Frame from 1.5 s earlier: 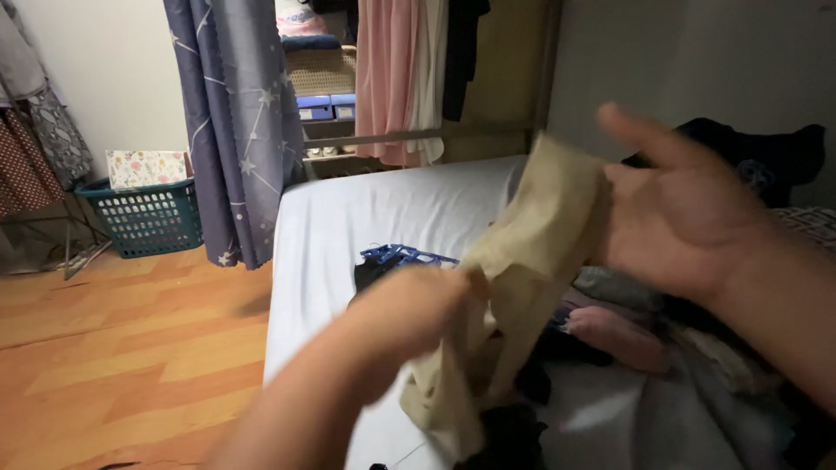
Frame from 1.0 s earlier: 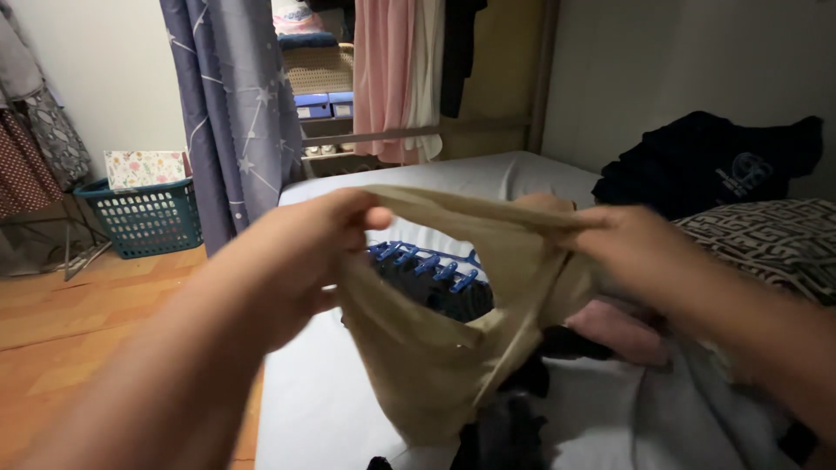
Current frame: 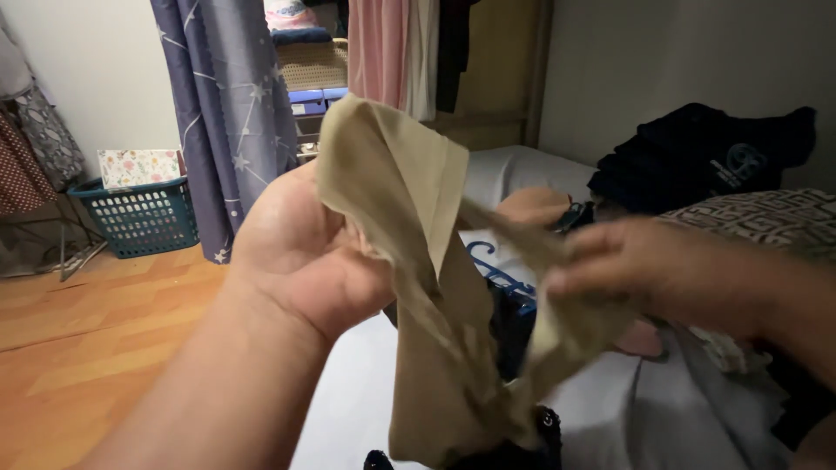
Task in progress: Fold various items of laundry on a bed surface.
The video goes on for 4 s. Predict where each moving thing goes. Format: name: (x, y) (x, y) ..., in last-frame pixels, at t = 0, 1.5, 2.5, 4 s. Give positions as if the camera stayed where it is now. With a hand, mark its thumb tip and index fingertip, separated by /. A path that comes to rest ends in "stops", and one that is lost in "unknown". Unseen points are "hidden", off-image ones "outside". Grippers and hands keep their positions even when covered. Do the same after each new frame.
beige underwear: (444, 287) (488, 289) (475, 290) (486, 220)
left hand: (362, 144)/(394, 139) (341, 212)/(377, 215) (434, 129)/(472, 156) (364, 65)/(411, 147)
right hand: (556, 279)/(553, 287) (743, 139)/(631, 141) (470, 362)/(460, 349) (598, 5)/(551, 66)

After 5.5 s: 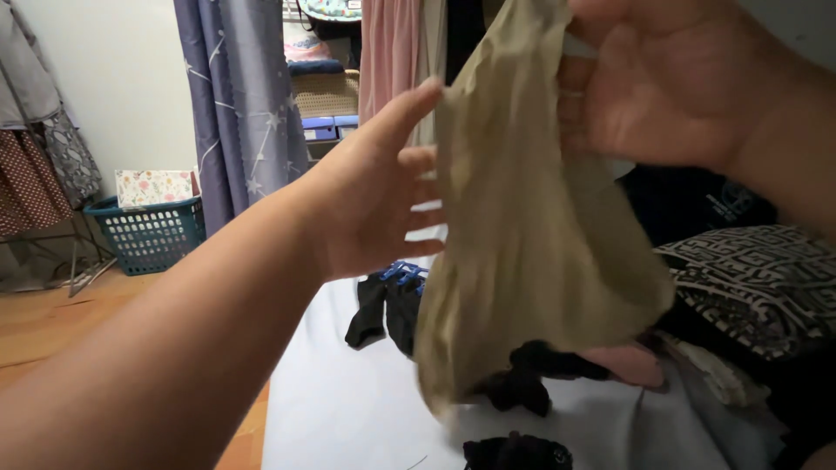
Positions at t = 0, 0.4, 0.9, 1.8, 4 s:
beige underwear: (522, 228) (501, 227) (462, 254) (468, 280) (496, 286)
left hand: (431, 89)/(479, 155) (444, 103)/(458, 123) (460, 6)/(500, 55) (370, 183)/(360, 189) (249, 110)/(315, 167)
right hand: (576, 13)/(510, 24) (561, 62)/(530, 75) (542, 93)/(533, 94) (572, 273)/(555, 254) unknown

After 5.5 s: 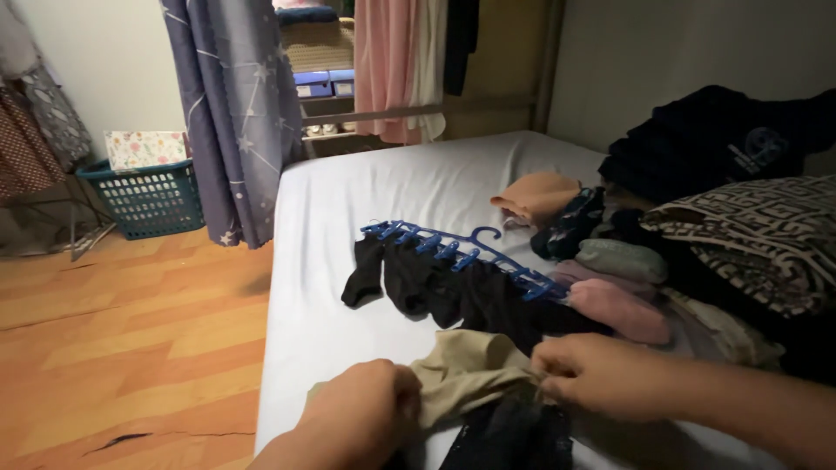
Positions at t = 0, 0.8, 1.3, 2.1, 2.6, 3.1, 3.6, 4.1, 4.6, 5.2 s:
beige underwear: (464, 372) (449, 374) (481, 355) (479, 267) (482, 261) (507, 315) (508, 296) (507, 310) (512, 312) (531, 292)
left hand: (410, 409)/(410, 407) (409, 394)/(411, 375) (437, 337)/(426, 333) (434, 254)/(483, 260) (477, 246)/(476, 257) (504, 263)/(483, 281) (500, 299)/(485, 294) (490, 283)/(497, 311) (483, 283)/(493, 311) (515, 291)/(524, 319)
right hand: (547, 397)/(547, 394) (519, 409)/(515, 370) (523, 404)/(529, 373) (502, 303)/(484, 268) (514, 280)/(489, 264) (516, 273)/(491, 286) (524, 288)/(507, 291) (522, 299)/(489, 299) (527, 302)/(489, 295) (541, 261)/(516, 272)

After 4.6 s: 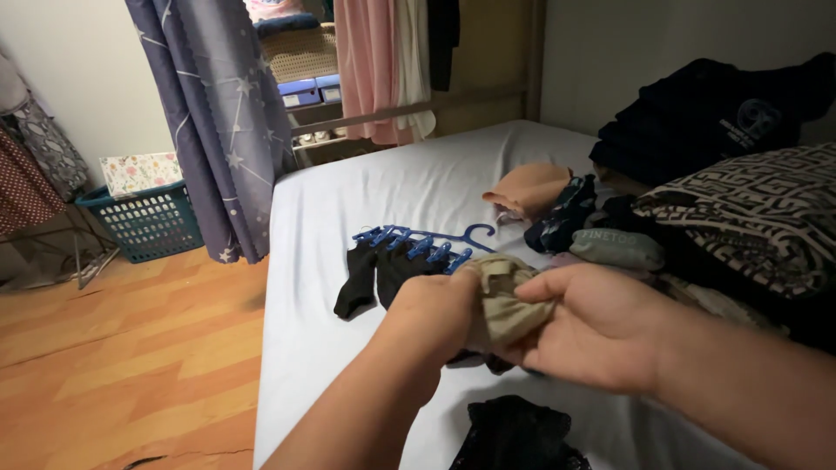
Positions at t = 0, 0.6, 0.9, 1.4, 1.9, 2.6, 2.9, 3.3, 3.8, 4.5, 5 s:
beige underwear: (507, 300) (525, 278) (483, 254) (548, 277) (539, 287) (513, 280) (531, 297) (504, 279) (538, 288) (467, 288) (488, 286)
left hand: (476, 273)/(489, 300) (508, 279)/(520, 306) (465, 256)/(484, 250) (526, 290)/(522, 311) (521, 286)/(557, 298) (510, 303)/(493, 296) (501, 313)/(490, 321) (461, 265)/(489, 274) (486, 291)/(486, 307) (416, 270)/(454, 264) (414, 271)/(442, 286)
right hand: (521, 290)/(483, 285) (532, 246)/(508, 259) (523, 260)/(503, 258) (550, 238)/(513, 250) (549, 229)/(525, 251) (531, 269)/(508, 270) (541, 250)/(514, 261) (530, 238)/(515, 252) (541, 242)/(507, 252) (510, 258)/(493, 268) (519, 216)/(482, 242)

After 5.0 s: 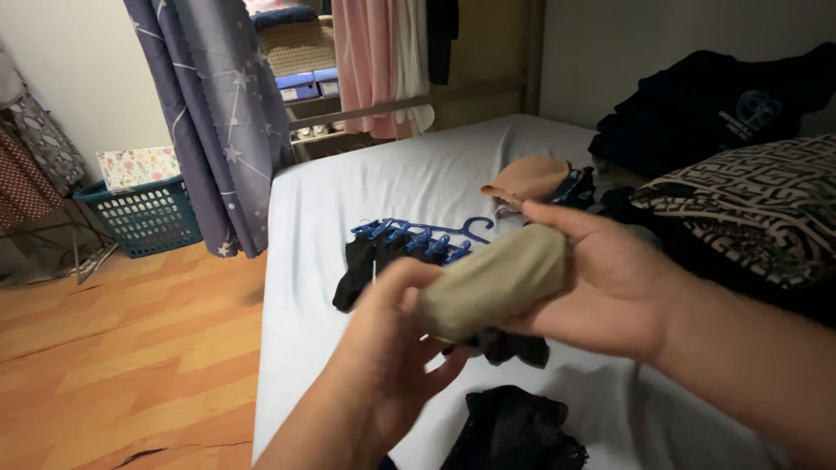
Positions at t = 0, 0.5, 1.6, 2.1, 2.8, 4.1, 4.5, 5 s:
beige underwear: (494, 282) (525, 293) (527, 293) (532, 292) (504, 246) hidden hidden hidden
black underwear with FINETOO waistband: (513, 430) (513, 430) (513, 430) (513, 430) (513, 430) (518, 315) (517, 320) (414, 259)
black lace underwear: hidden hidden hidden hidden hidden (406, 369) (386, 398) (386, 398)
left hand: (418, 267)/(446, 282) (480, 271)/(486, 314) (520, 319)/(489, 307) (499, 280)/(492, 308) (444, 258)/(410, 254) (356, 295)/(357, 293) (510, 274)/(483, 268) (311, 189)/(325, 189)
right hand: (525, 212)/(487, 238) (545, 224)/(512, 247) (539, 250)/(510, 256) (540, 236)/(530, 248) (539, 235)/(525, 243) (554, 230)/(521, 261) (528, 223)/(499, 218) (557, 234)/(544, 238)

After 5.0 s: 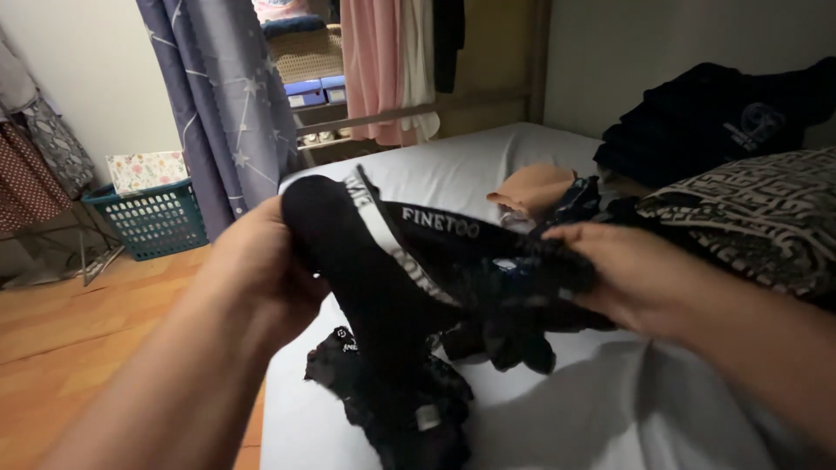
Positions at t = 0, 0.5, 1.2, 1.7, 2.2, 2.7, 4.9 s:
black underwear with FINETOO waistband: (418, 268) (416, 295) (462, 290) (400, 232) (465, 229) (427, 183) (449, 223)
left hand: (317, 197)/(330, 197) (359, 191)/(394, 197) (497, 168)/(470, 207) (322, 127)/(315, 116) (363, 313)/(385, 288) (249, 206)/(277, 172) (292, 188)/(293, 175)
right hand: (557, 244)/(544, 247) (532, 233)/(497, 231) (532, 142)/(514, 162) (604, 225)/(592, 221) unknown

